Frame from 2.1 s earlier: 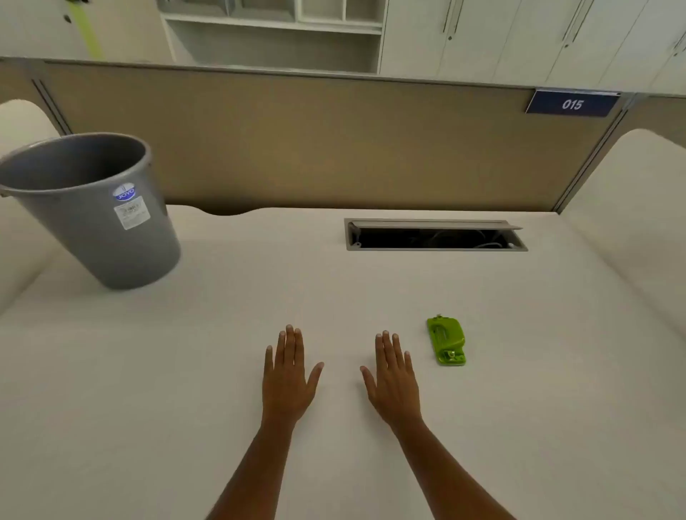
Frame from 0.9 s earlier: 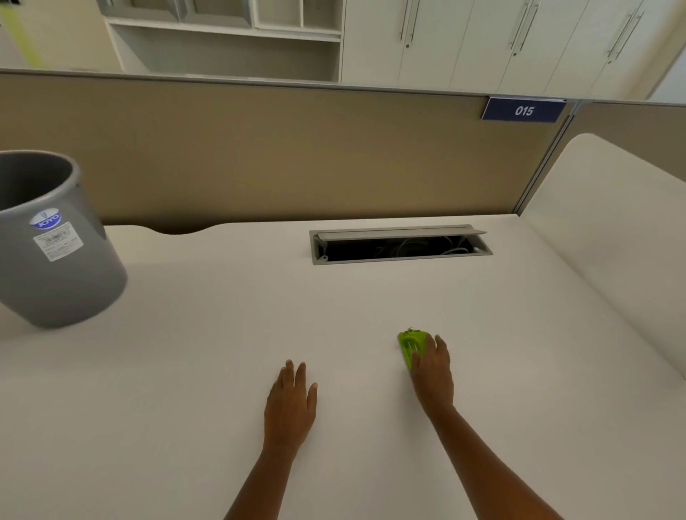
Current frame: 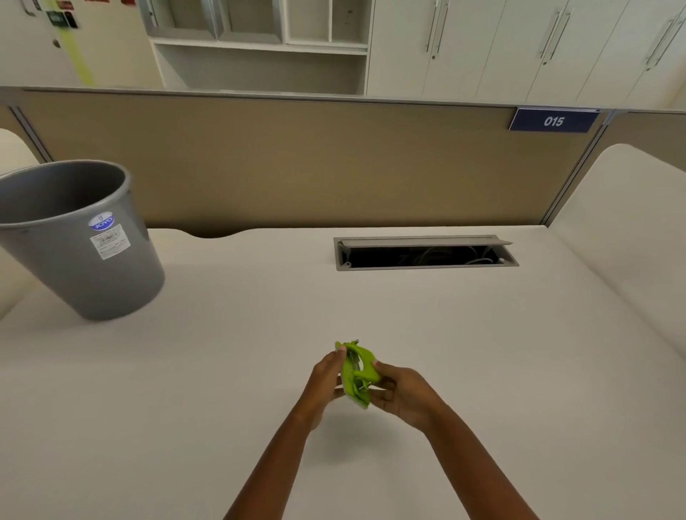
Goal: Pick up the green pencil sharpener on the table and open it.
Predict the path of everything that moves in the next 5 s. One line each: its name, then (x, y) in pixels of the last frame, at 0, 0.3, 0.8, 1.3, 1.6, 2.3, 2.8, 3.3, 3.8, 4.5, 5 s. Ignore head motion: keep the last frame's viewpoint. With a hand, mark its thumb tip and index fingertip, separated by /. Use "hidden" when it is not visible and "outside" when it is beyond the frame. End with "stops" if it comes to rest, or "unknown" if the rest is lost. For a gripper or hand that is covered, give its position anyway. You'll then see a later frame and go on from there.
green plastic sharpener (hole-punch-like body): (358, 373) (362, 364) (364, 356) (348, 365) (349, 372) (347, 366) (348, 369) (347, 372) (333, 355) (331, 333) (344, 341)
left hand: (344, 347)/(361, 351) (337, 340)/(346, 345) (336, 338)/(346, 335) (324, 334)/(348, 331) (326, 342)/(347, 341) (323, 339)/(346, 336) (325, 334)/(359, 342) (327, 335)/(358, 345) (306, 329)/(339, 323) (301, 317)/(327, 301) (317, 316)/(342, 309)
right hand: (371, 364)/(361, 372) (369, 362)/(349, 378) (369, 347)/(349, 369) (346, 350)/(361, 354) (347, 336)/(353, 344) (349, 328)/(344, 334) (362, 324)/(357, 341) (359, 330)/(360, 349) (353, 342)/(346, 350) (361, 355)/(348, 354) (338, 324)/(348, 338)

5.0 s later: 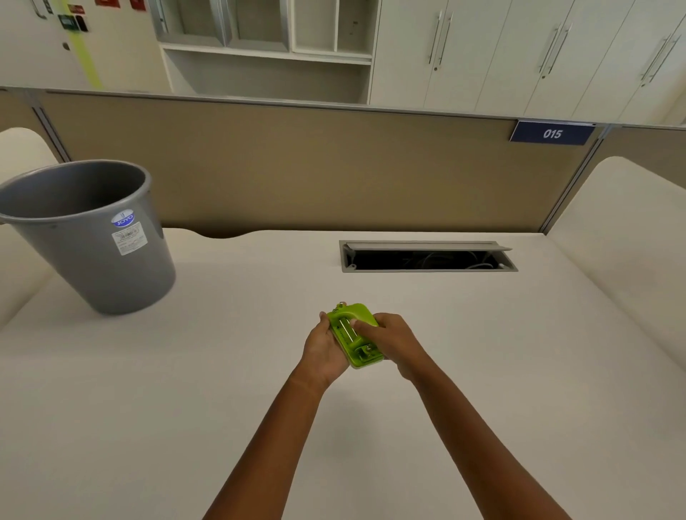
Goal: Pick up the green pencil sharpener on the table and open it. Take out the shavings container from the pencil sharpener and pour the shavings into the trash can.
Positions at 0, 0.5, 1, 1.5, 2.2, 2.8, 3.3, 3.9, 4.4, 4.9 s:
green plastic sharpener (hole-punch-like body): (356, 335) (355, 328) (357, 329) (360, 330) (386, 354) (390, 390) (391, 393) (392, 379) hidden hidden
clear plastic shavings tray: hidden hidden hidden (346, 339) (332, 346) (326, 346) (323, 343) (306, 333) (242, 287) (151, 203)
left hand: (328, 313)/(353, 306) (338, 328)/(360, 318) (336, 328)/(358, 318) (337, 330)/(357, 321) (318, 340)/(333, 330) (312, 341)/(327, 332) (308, 340)/(324, 331) (290, 329)/(308, 321) (159, 283)/(167, 283) (41, 214)/(23, 228)
right hand: (349, 320)/(359, 333) (354, 315)/(370, 334) (355, 313)/(371, 332) (359, 317)/(370, 334) (386, 346)/(391, 357) (392, 381)/(396, 395) (389, 386)/(397, 399) (326, 338)/(313, 336) (255, 292)/(246, 292) (166, 208)/(159, 206)

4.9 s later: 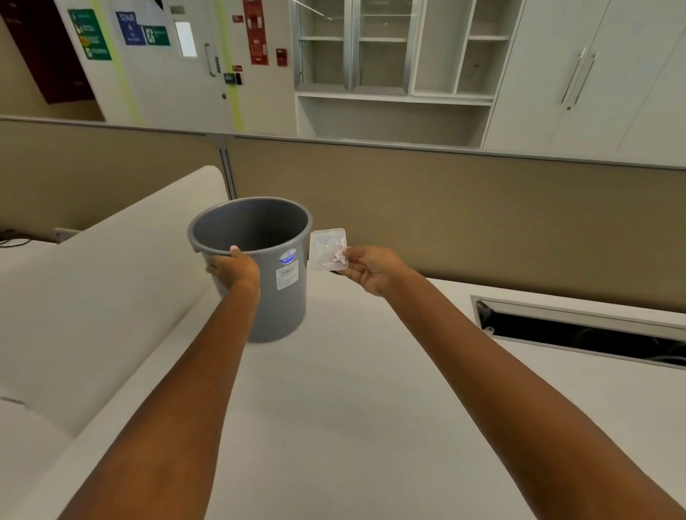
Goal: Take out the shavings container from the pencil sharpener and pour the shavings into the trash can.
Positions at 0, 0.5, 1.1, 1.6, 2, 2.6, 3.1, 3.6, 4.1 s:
clear plastic shavings tray: (328, 250) (296, 216) (259, 237) (264, 238) (263, 240) (260, 237) (274, 202) (287, 213) (336, 266)
left hand: (230, 248)/(211, 257) (225, 245)/(194, 249) (225, 244)/(193, 247) (225, 244)/(193, 247) (226, 244)/(194, 247) (225, 244)/(195, 247) (223, 244)/(194, 247) (225, 244)/(197, 247) (295, 289)/(301, 289)
right hand: (340, 257)/(335, 254) (307, 225)/(307, 221) (279, 226)/(271, 226) (275, 225)/(267, 223) (285, 229)/(275, 224) (286, 220)/(272, 221) (293, 220)/(294, 212) (299, 232)/(299, 228) (346, 285)/(346, 278)

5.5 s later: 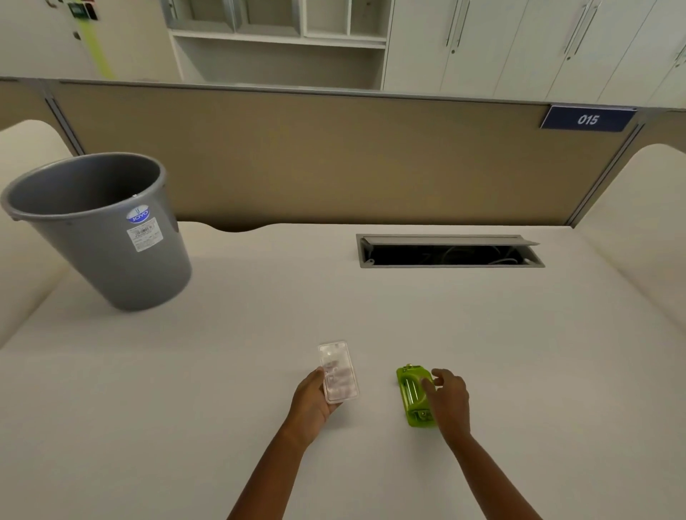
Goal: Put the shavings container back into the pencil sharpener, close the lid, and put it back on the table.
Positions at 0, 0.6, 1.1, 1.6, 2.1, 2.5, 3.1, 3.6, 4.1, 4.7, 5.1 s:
green plastic sharpener (hole-punch-like body): (417, 396) (399, 374) (372, 375) (368, 376) (374, 380) (373, 378) (366, 374) (361, 368) (365, 363) (368, 362) (370, 361)
clear plastic shavings tray: (338, 371) (348, 377) (353, 376) hidden hidden hidden hidden hidden hidden hidden hidden
left hand: (328, 369)/(342, 362) (336, 377)/(349, 371) (353, 369)/(370, 364) (353, 372)/(372, 368) (360, 378)/(378, 375) (359, 378)/(377, 375) (348, 365)/(370, 364) (340, 357)/(371, 353) (344, 352)/(374, 349) stops
right hand: (426, 381)/(433, 374) (408, 364)/(407, 361) (378, 361)/(376, 357) (373, 361)/(371, 358) (384, 350)/(377, 351) (384, 352)/(378, 353) (369, 361)/(370, 351) (367, 357)/(364, 344) (371, 355)/(366, 338) (378, 352)/(372, 337) (378, 354)/(373, 337)

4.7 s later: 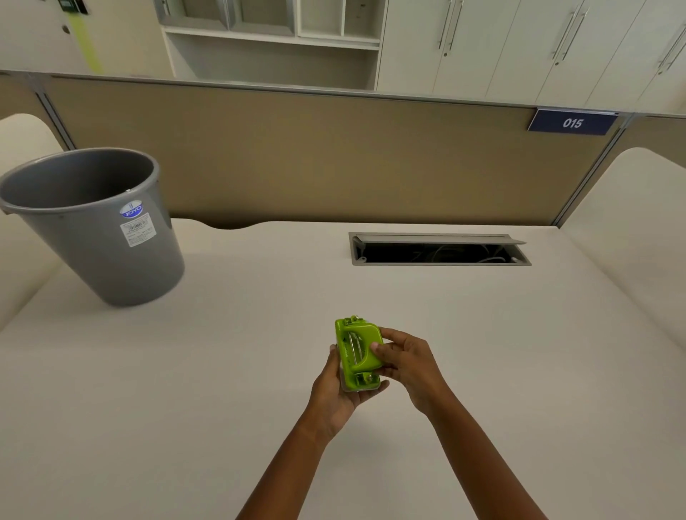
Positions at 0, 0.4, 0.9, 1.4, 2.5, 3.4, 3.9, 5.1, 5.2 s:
green plastic sharpener (hole-punch-like body): (359, 354) (360, 353) (362, 360) (369, 371) (358, 372) (363, 367) (364, 368) (368, 384) (369, 385)
left hand: (336, 346)/(365, 343) (339, 346)/(367, 340) (339, 346)/(368, 343) (350, 352)/(379, 348) (338, 355)/(366, 360) (348, 348)/(371, 348) (347, 349)/(369, 353) (351, 360)/(372, 364) (352, 361)/(372, 366)
right hand: (368, 344)/(363, 330) (369, 346)/(364, 330) (369, 354)/(363, 337) (382, 334)/(374, 335) (374, 340)/(365, 341) (377, 336)/(375, 341) (365, 331)/(353, 332) (383, 351)/(371, 353) (384, 352)/(373, 355)

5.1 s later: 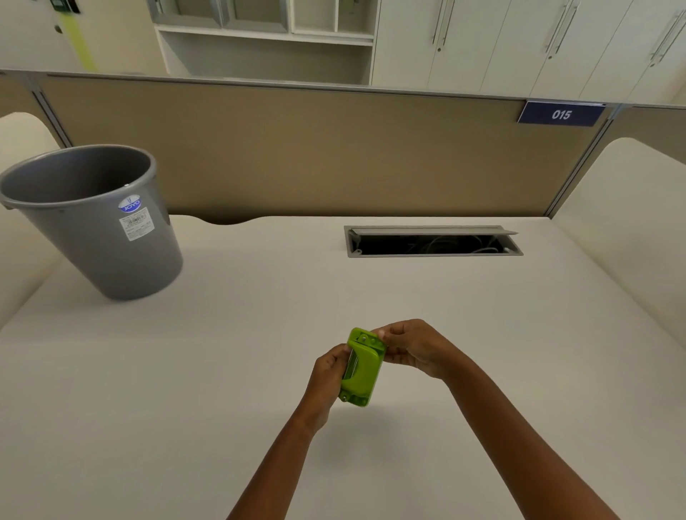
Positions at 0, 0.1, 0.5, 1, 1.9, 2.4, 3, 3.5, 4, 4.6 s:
green plastic sharpener (hole-punch-like body): (362, 367) (363, 368) (365, 373) (344, 349) (340, 340) (341, 342) (345, 344) (364, 355) (376, 354) (374, 356)
left hand: (346, 345)/(366, 348) (347, 345)/(366, 349) (348, 352)/(366, 357) (332, 336)/(344, 338) (315, 323)/(343, 320) (344, 333)/(347, 325) (355, 320)/(351, 318) (386, 347)/(367, 333) (353, 377)/(364, 368) (355, 379)/(357, 372)
right hand: (376, 335)/(365, 338) (377, 336)/(367, 340) (376, 337)/(368, 340) (367, 364)/(358, 367) (360, 354)/(355, 358) (361, 358)/(351, 353) (365, 358)/(361, 356) (373, 330)/(359, 342) (388, 337)/(378, 342) (383, 339)/(373, 344)

